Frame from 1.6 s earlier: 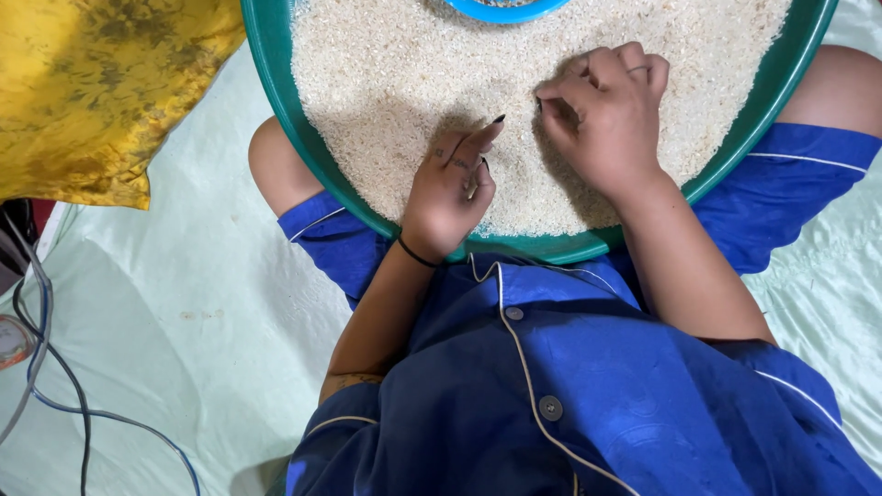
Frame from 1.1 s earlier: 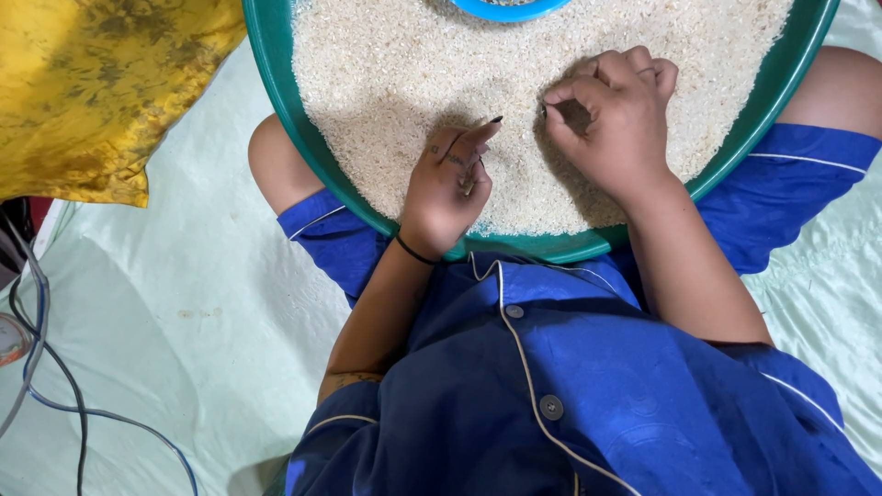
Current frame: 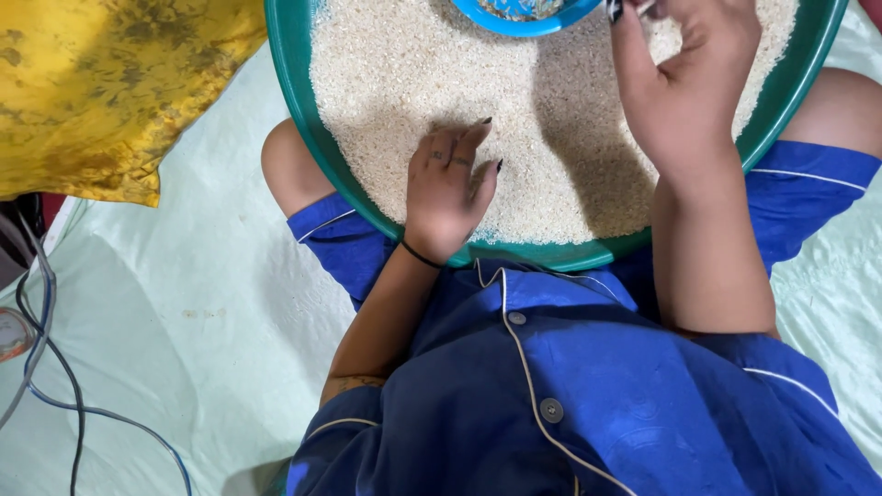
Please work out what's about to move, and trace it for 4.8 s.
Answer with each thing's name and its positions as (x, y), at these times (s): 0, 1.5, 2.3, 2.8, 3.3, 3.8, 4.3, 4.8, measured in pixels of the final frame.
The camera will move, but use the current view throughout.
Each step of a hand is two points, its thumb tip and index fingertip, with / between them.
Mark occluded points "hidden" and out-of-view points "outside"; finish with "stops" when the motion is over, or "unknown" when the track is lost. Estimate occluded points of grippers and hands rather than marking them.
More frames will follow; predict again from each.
left hand: (495, 158)/(487, 125) (403, 102)/(513, 96) (439, 117)/(528, 133) (441, 114)/(537, 116) (487, 149)/(483, 114) (488, 141)/(457, 110) (523, 161)/(473, 165) (498, 162)/(504, 122)
right hand: outside/(641, 23) (681, 85)/(588, 77) (537, 152)/(536, 145) (533, 149)/(535, 143) unknown

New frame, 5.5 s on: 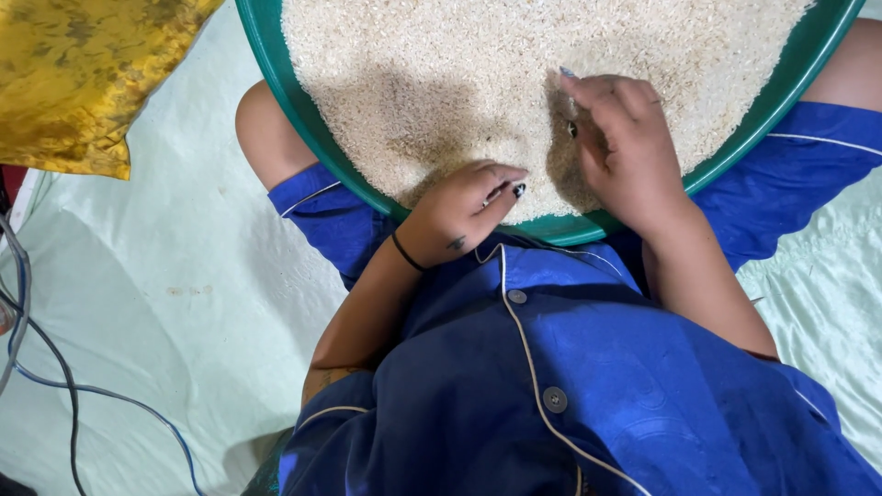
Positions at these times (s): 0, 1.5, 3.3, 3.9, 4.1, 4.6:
left hand: (517, 188)/(526, 173) (528, 180)/(519, 166) outside (459, 108)/(457, 94) (462, 112)/(455, 100) (463, 105)/(462, 100)
right hand: (584, 125)/(558, 97) (588, 122)/(578, 110) (581, 143)/(565, 124) (573, 147)/(558, 129) (565, 143)/(557, 130) (566, 143)/(558, 128)

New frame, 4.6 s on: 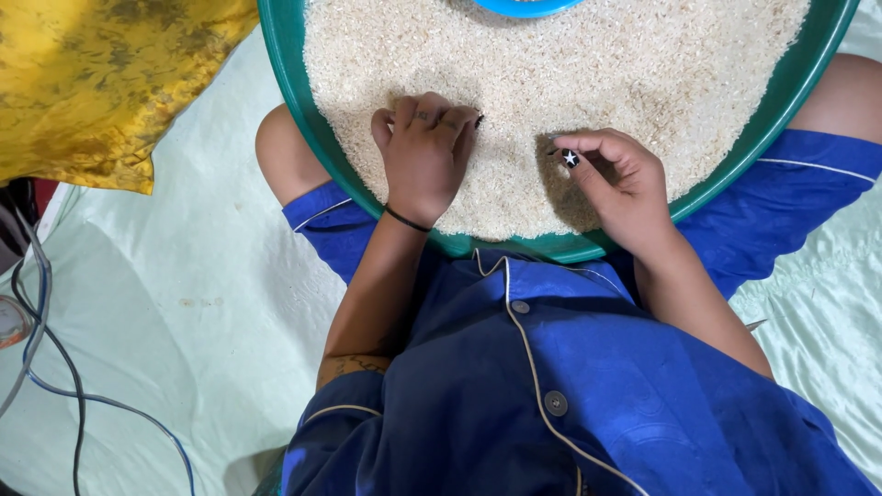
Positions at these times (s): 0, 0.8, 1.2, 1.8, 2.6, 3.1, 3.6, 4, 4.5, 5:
left hand: (472, 119)/(472, 115) (506, 141)/(517, 133) (452, 140)/(454, 121) (480, 121)/(482, 121) (491, 148)/(486, 122) (517, 212)/(525, 209) (531, 165)/(540, 119) (456, 119)/(467, 82) (531, 162)/(549, 150) (435, 146)/(465, 155)
right hand: (570, 154)/(562, 141) (587, 143)/(527, 134) (596, 142)/(591, 111) (563, 156)/(556, 129) (693, 39)/(587, 4) (563, 204)/(526, 180) (619, 125)/(618, 59) (545, 222)/(513, 207) (606, 118)/(596, 72) (571, 144)/(565, 65)

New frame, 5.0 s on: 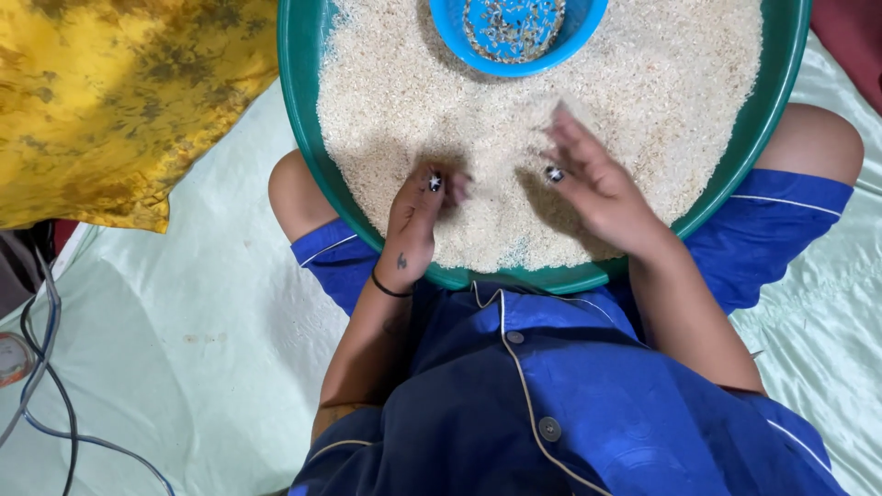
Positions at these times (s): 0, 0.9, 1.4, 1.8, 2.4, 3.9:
left hand: (437, 178)/(465, 186) (519, 129)/(512, 125) (514, 152)/(528, 144) (467, 147)/(522, 134) (504, 176)/(495, 131) (453, 182)/(445, 148)
right hand: (561, 176)/(552, 108) (577, 149)/(572, 131) (566, 149)/(542, 131) (579, 150)/(548, 125) (529, 130)/(528, 121) (573, 150)/(554, 129)

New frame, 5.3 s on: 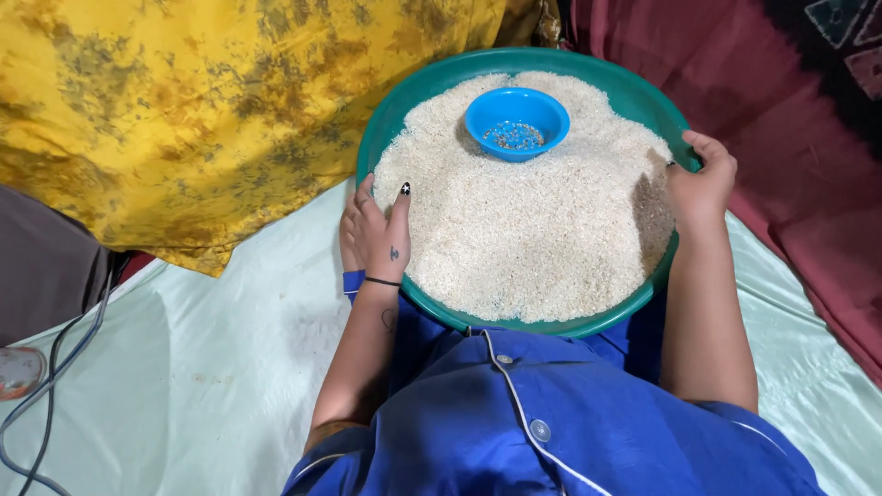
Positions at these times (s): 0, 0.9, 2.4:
large green basin of rice: (529, 193) (545, 160) (545, 160)
small blue plastic bowl: (517, 123) (523, 116) (539, 160)
left hand: (402, 195)/(371, 176) (536, 256)/(514, 233) (532, 329)/(547, 283)
right hand: (675, 164)/(684, 136) (536, 266)/(527, 215) (558, 219)/(543, 207)

